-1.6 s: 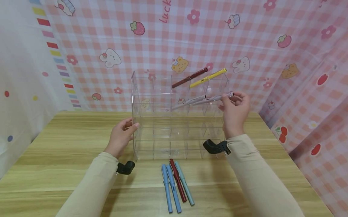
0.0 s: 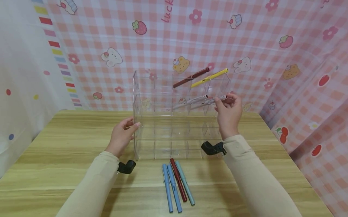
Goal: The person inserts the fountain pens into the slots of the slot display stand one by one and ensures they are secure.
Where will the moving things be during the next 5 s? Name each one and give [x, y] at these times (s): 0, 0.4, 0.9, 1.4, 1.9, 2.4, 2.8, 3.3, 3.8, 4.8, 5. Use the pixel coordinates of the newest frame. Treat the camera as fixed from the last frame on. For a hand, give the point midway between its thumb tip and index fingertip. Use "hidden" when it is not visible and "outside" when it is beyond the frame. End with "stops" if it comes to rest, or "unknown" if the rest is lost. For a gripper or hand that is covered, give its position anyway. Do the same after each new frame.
teal fountain pen: [186, 183] [186, 183] [186, 183] [186, 183] [186, 183] [186, 183] [186, 185] [187, 186] [190, 184] [198, 152] [200, 144]
right hand: [218, 97] [222, 110] [200, 137] [185, 154] [177, 161] [176, 162] [176, 165] [177, 167] [180, 163] [199, 131] [204, 125]

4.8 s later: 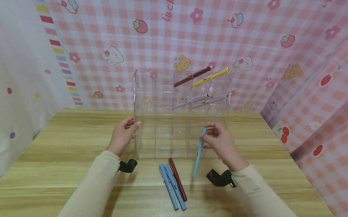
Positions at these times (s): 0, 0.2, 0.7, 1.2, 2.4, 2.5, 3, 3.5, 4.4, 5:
teal fountain pen: [199, 152] [201, 144] [202, 123] [200, 118] [190, 124] stops
right hand: [199, 131] [204, 124] [215, 113] [213, 113] [200, 119] [199, 120] [200, 120] [201, 131] [176, 154] [170, 160]

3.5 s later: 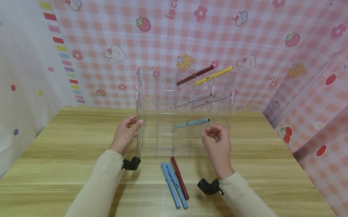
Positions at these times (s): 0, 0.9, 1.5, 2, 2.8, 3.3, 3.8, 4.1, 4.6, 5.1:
red fountain pen: [179, 178] [179, 178] [179, 178] [180, 179] [184, 179] [186, 175] [193, 163] [200, 152] [217, 131] [229, 120]
right hand: [204, 130] [178, 153] [172, 159] [171, 160] [174, 162] [178, 154] [191, 144] [203, 134] [226, 119] [240, 111]

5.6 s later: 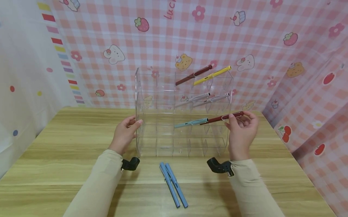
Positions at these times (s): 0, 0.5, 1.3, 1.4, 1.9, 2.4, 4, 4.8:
red fountain pen: [221, 119] [213, 121] [209, 122] stops
right hand: [232, 113] [223, 115] [217, 118] [217, 118] [217, 119] [218, 120] [171, 163] [167, 167]

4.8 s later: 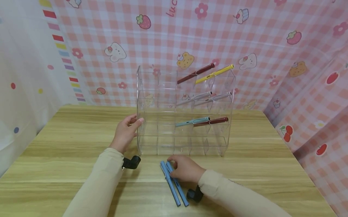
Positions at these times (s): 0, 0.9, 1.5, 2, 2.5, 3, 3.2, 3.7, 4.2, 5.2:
blue fountain pen: [178, 184] [182, 178] [186, 167] [195, 152] [202, 142] [202, 136] [199, 137] [194, 139] [192, 140] [191, 143]
right hand: [168, 166] [171, 160] [181, 145] [196, 134] [209, 128] [211, 127] [208, 130] [203, 133] [199, 134] [199, 139]

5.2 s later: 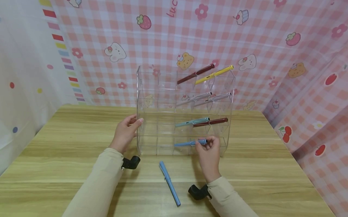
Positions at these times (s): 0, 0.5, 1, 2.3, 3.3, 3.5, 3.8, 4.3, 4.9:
blue fountain pen: [170, 183] [170, 183] [170, 183] [170, 183] [171, 183] [173, 184] [174, 183] [178, 179] [197, 164]
right hand: [199, 139] [199, 139] [203, 144] [166, 164] [160, 166] [162, 166] [163, 165] [172, 156] [200, 143]

